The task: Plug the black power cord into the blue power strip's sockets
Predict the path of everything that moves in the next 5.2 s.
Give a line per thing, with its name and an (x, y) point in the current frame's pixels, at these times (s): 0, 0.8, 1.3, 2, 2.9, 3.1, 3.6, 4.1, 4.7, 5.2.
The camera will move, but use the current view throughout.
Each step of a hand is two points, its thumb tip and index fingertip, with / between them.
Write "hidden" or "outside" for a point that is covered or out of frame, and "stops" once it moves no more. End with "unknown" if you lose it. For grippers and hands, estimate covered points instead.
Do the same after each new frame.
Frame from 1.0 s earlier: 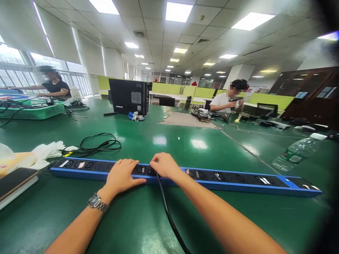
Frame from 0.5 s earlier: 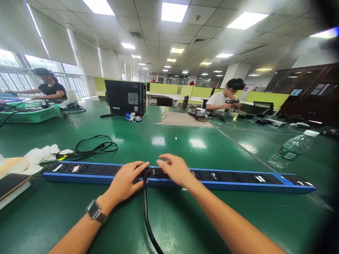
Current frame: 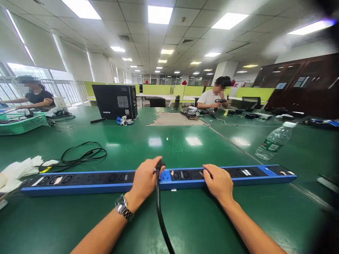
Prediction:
black power cord with plug: (158, 205) (203, 207) (212, 211) (220, 210) (112, 202) (113, 203) (127, 208) (163, 202) (159, 189) (196, 199)
left hand: (161, 166)/(161, 158) (195, 170)/(193, 167) (197, 173)/(196, 169) (199, 176)/(202, 170) (133, 171)/(134, 164) (135, 175)/(136, 167) (136, 180)/(138, 173) (167, 173)/(169, 166) (174, 158)/(173, 154) (198, 170)/(194, 169)
right hand: (205, 170)/(202, 167) (218, 166)/(212, 166) stops

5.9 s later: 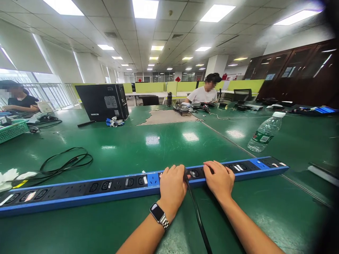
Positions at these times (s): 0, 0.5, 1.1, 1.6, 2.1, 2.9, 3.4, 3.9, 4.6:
black power cord with plug: (197, 209) (199, 208) (198, 211) (205, 212) (113, 220) (98, 231) (119, 214) (148, 218) (184, 211)
left hand: (186, 175)/(186, 170) (187, 176)/(188, 171) (188, 174)/(189, 169) (187, 180)/(191, 171) (118, 144)/(122, 142) (122, 185)/(124, 177) (143, 172)/(143, 166) (157, 176)/(156, 174) (190, 167)/(188, 169)

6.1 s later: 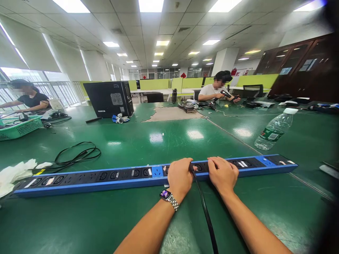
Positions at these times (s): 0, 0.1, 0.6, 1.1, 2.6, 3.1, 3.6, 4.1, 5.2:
black power cord with plug: (204, 206) (204, 207) (101, 229) (104, 211) (188, 205) (208, 211) (207, 209) (212, 194) (110, 216)
left hand: (195, 169)/(193, 162) (196, 167)/(194, 161) (118, 142)/(123, 142) (129, 171)/(129, 169) (191, 163)/(188, 164) (193, 169)/(191, 167) (193, 168)/(196, 161) (198, 140)/(202, 135) (127, 176)/(131, 168)

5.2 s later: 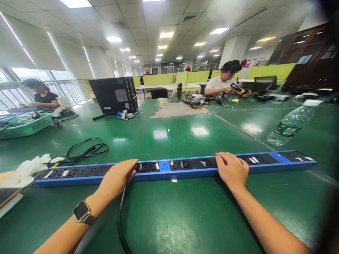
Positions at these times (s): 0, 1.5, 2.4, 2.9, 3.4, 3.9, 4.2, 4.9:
black power cord with plug: (120, 208) (193, 201) (218, 201) (214, 197) (224, 186) (148, 201) (140, 206) (183, 202)
left hand: (135, 171)/(138, 163) (197, 159)/(195, 158) (152, 163)/(152, 165) (154, 173)/(149, 159) (146, 177)/(138, 162) (140, 176)/(134, 164) (133, 173)/(130, 164) (141, 177)/(129, 167)
right hand: (218, 157)/(214, 156) (219, 157)/(214, 156) (211, 144)/(208, 147) (180, 140)/(191, 153) (186, 145)/(190, 148) (131, 163)/(133, 168) (130, 164)/(135, 165) (162, 159)/(165, 164)

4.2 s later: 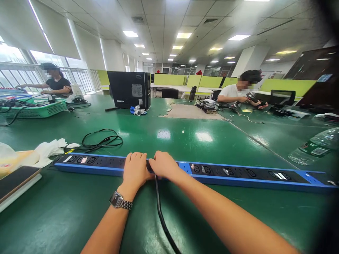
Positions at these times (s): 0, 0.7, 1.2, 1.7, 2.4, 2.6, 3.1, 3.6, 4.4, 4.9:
black power cord with plug: (159, 205) (207, 209) (252, 204) (254, 208) (168, 203) (154, 208) (216, 202) (215, 201) (252, 202) (251, 201)
left hand: (152, 170)/(149, 160) (161, 176)/(148, 163) (161, 176)/(148, 163) (161, 176)/(148, 163) (159, 173)/(148, 163) (151, 169)/(148, 164) (161, 177)/(148, 163) stops
right hand: (152, 160)/(154, 162) (185, 160)/(187, 166) (208, 153)/(210, 158) (215, 166)/(217, 169) (153, 159)/(155, 163) (151, 160)/(153, 161) (187, 160)/(189, 165) (194, 152)/(194, 156) (217, 163)/(220, 168) (220, 162)/(222, 166)

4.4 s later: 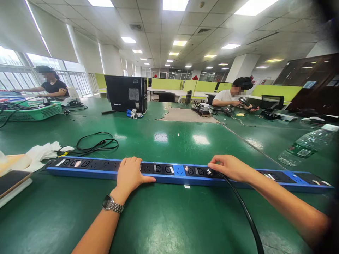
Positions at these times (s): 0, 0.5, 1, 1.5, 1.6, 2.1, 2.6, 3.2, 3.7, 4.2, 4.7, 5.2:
black power cord with plug: (242, 202) (241, 202) (238, 205) (163, 206) (157, 205) (153, 209) (192, 210) (245, 207) (195, 205) (149, 212) (207, 203) (237, 200)
left hand: (155, 178)/(143, 166) (155, 179)/(143, 166) (155, 178)/(143, 165) (136, 163)/(141, 159) (133, 161)/(140, 159) (138, 160)/(138, 164) stops
right hand: (209, 165)/(212, 170) (212, 164)/(215, 168) (208, 167)/(210, 170) (149, 162)/(150, 165) (148, 161)/(147, 163) (153, 155)/(152, 157) (178, 166)/(177, 168) (210, 167)/(212, 170) (175, 157)/(176, 161) (145, 163)/(144, 165) (179, 162)/(180, 167) (202, 158)/(205, 163)

